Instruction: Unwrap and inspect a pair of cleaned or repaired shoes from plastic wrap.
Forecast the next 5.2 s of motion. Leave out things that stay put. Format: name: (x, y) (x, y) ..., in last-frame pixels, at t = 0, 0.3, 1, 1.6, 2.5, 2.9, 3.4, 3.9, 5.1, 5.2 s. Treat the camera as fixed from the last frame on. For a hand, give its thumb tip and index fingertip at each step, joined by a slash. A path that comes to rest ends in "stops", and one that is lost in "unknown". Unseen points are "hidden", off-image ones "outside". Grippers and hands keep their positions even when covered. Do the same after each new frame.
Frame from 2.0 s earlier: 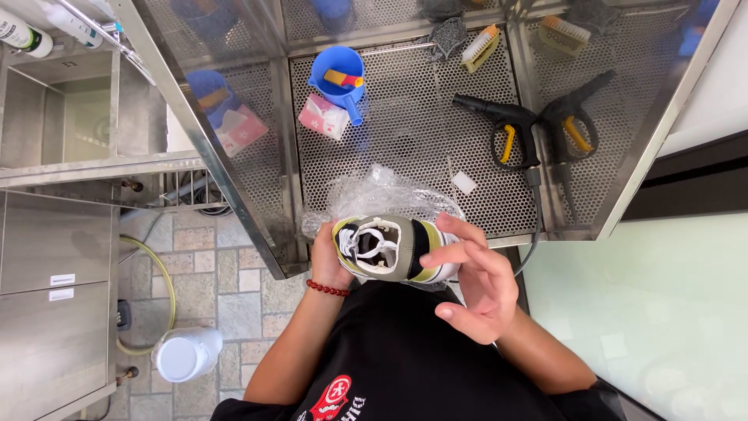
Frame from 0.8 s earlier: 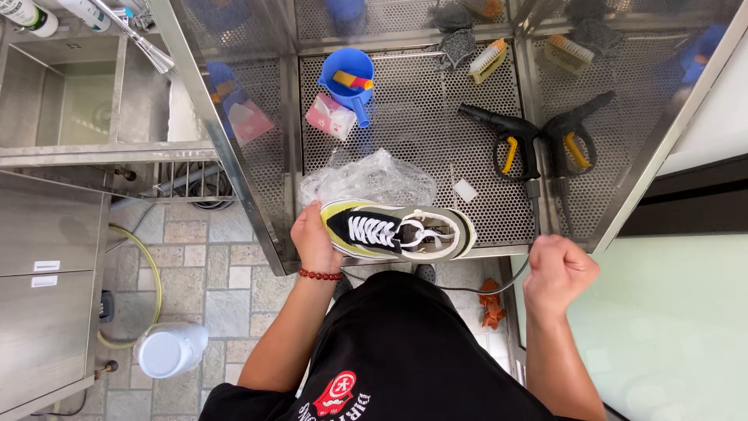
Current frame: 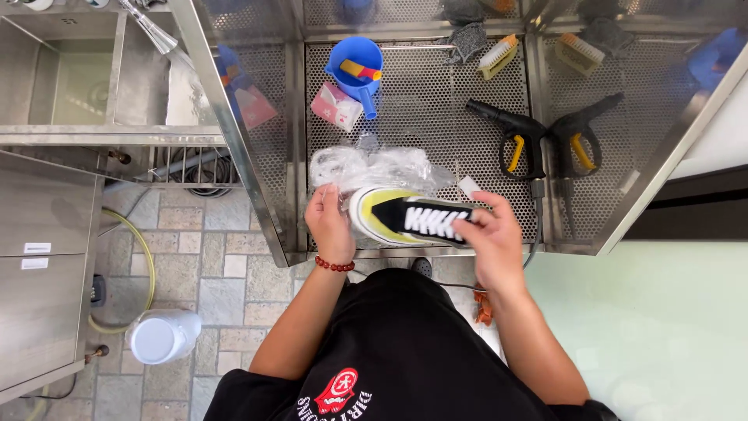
black and yellow sneaker: (418, 219) (479, 196) (490, 189) (479, 250) (518, 280) (535, 275) (446, 183) (416, 168) (429, 171) (434, 178)
clear plastic wrap: (374, 170) (355, 186) (355, 228) (360, 252) (353, 259) (349, 262) (322, 263) (312, 280) (319, 261) (328, 258)
left hand: (327, 185)/(337, 185) (316, 175)/(321, 174) (339, 219)/(332, 200) (346, 245)/(347, 233) (363, 231)/(350, 236) (346, 225)/(339, 232) (292, 227)/(291, 227) (286, 252)/(283, 249) (294, 241)/(265, 227) (292, 227)/(266, 215)
right hand: (457, 223)/(471, 195) (519, 213)/(514, 199) (530, 215)/(515, 195) (528, 234)/(529, 224) (551, 241)/(554, 240) (571, 226)/(570, 243) (488, 184)/(487, 180) (435, 166)/(435, 163) (430, 198)/(450, 180) (409, 205)/(428, 179)

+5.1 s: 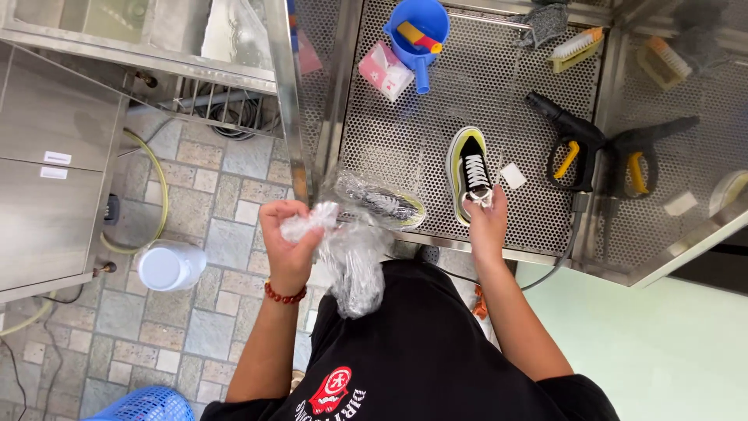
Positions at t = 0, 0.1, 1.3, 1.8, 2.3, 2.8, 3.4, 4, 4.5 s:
black and yellow sneaker: (471, 173) (470, 190) stops
black and yellow sneaker: (381, 202) (381, 202) (381, 202) (367, 200) (381, 210) (378, 236) (324, 274) (244, 341) (107, 359)
clear plastic wrap: (348, 255) (357, 253) (358, 246) (345, 284) (339, 284) (330, 286) hidden hidden hidden
left hand: (325, 229)/(298, 208) (326, 214)/(301, 195) (347, 249)/(358, 230) (334, 265)/(342, 261) (340, 257)/(343, 251) (343, 261)/(351, 247) (284, 287)/(340, 252) (213, 351)/(265, 297) (32, 392)/(122, 293)
right hand: (466, 202)/(490, 187) (446, 208)/(471, 184) (372, 258)/(370, 245) (363, 215)/(365, 173) (370, 219)/(376, 184) (377, 244)/(400, 210) (358, 259)/(358, 254) (265, 386)/(266, 387) (46, 325)/(51, 288)

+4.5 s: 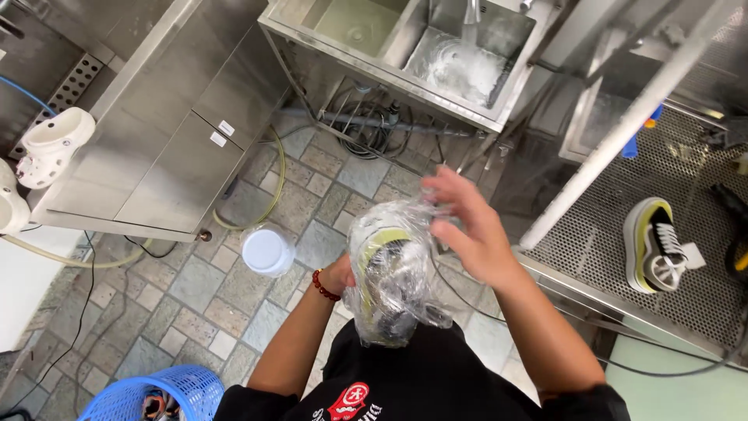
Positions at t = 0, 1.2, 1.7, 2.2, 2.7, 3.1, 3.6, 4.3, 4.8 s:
black and yellow sneaker: (392, 275) (294, 161) (301, 147) (304, 155) (309, 75) (324, 130) (404, 237) (549, 384) outside
clear plastic wrap: hidden hidden hidden hidden hidden hidden hidden (530, 311) (499, 290)
left hand: (351, 279)/(403, 223) (259, 164)/(293, 162) (269, 161)/(300, 159) (272, 172)/(302, 166) (276, 82)/(319, 84) (294, 115)/(348, 141) (399, 194)/(429, 230) (545, 307)/(545, 313) (514, 254)/(512, 264)
right hand: (437, 220)/(442, 191) (406, 1)/(405, 9) outside outside outside (333, 76)/(330, 84) (500, 224)/(515, 211) (596, 396)/(600, 351) outside

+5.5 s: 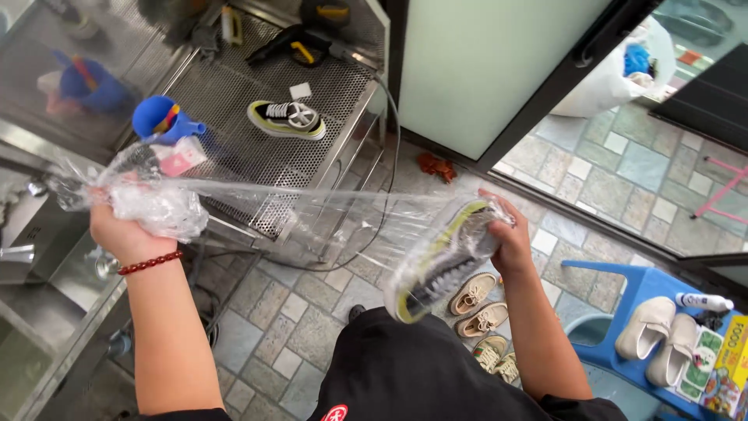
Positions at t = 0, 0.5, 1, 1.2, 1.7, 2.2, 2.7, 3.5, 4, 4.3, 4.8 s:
black and yellow sneaker: (450, 257) (548, 289) (632, 271) (647, 244) (579, 145) (611, 76) (674, 87) outside outside outside outside
clear plastic wrap: (161, 206) (244, 235) (403, 243) (496, 261) (492, 191) (553, 180) (586, 194) (661, 123) (568, 121) (549, 125) (585, 101)
left hand: (94, 194)/(121, 182) (212, 209)/(223, 213) (448, 222)/(438, 200) (597, 254)/(596, 219) (573, 153)/(572, 138) (613, 97)/(604, 82) (659, 107)/(663, 79) outside (644, 66)/(633, 67) (598, 76)/(598, 69) (663, 42)/(652, 30)
right hand: (491, 223)/(485, 192) (599, 220)/(548, 204) (742, 223)/(687, 197) (709, 193)/(671, 172) (746, 160)/(740, 160) (632, 141)/(636, 109) outside outside outside outside outside

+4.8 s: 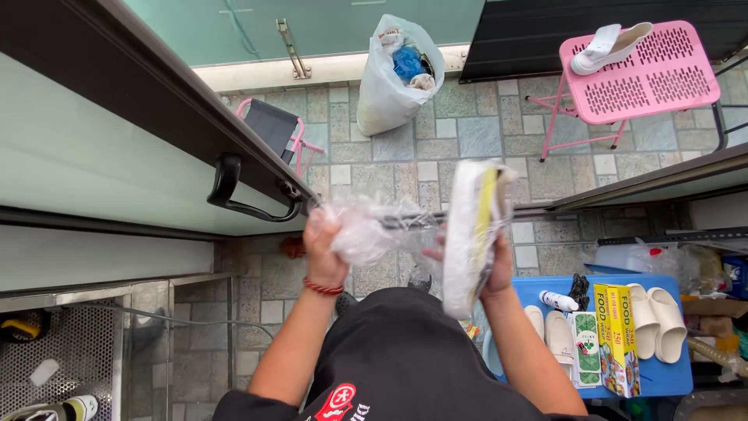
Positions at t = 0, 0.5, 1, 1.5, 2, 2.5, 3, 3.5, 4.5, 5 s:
black and yellow sneaker: (475, 236) (431, 264) (472, 215) (462, 147) (485, 144) (481, 182) (464, 175) (406, 132) (313, 313) (291, 346)
clear plastic wrap: (362, 234) (359, 241) (398, 218) (371, 162) (311, 120) (345, 109) (338, 125) (338, 125) hidden hidden
left hand: (347, 226)/(343, 201) (359, 243)/(358, 218) (369, 206)/(406, 201) (376, 136)/(375, 132) (339, 105)/(323, 105) (353, 95)/(353, 95) (361, 112)/(368, 100) (387, 121)/(399, 117) (289, 338)/(272, 285) (281, 366)/(279, 286)
right hand: (505, 231)/(460, 206) (456, 248)/(419, 230) (502, 214)/(449, 191) (492, 143)/(445, 132) (504, 136)/(460, 136) (502, 179)/(468, 180) (486, 165)/(460, 171) (413, 127)/(428, 104) (345, 265)/(340, 260) (286, 310)/(264, 282)

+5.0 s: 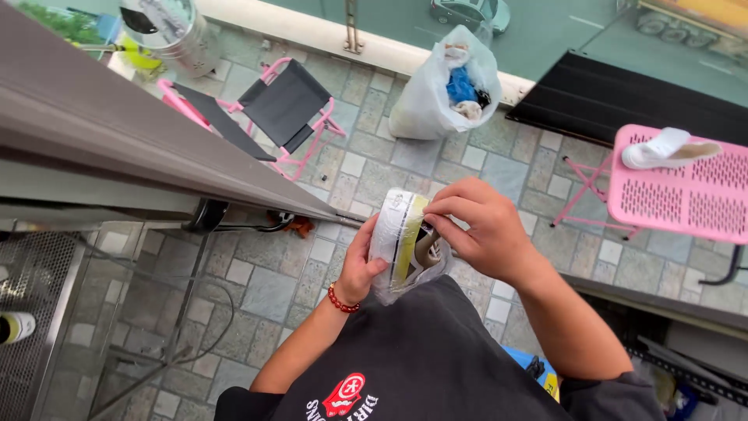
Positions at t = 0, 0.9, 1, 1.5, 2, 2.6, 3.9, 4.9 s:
black and yellow sneaker: (409, 246) (407, 245) (403, 236) (390, 202) (377, 177) (377, 183) (382, 181) (357, 191)
left hand: (384, 261)/(385, 214) (376, 233)/(410, 207) (369, 218)/(405, 198) (363, 196)/(392, 177) (369, 194)/(348, 169) (361, 202)/(343, 174) (385, 209)/(343, 168) (366, 242)/(342, 186)
right hand: (439, 216)/(439, 196) (437, 202)/(438, 191) (436, 212)/(440, 196) (405, 281)/(412, 253) (418, 252)/(421, 243) (464, 242)/(466, 234) (484, 225)/(491, 201) (461, 259)/(441, 237)

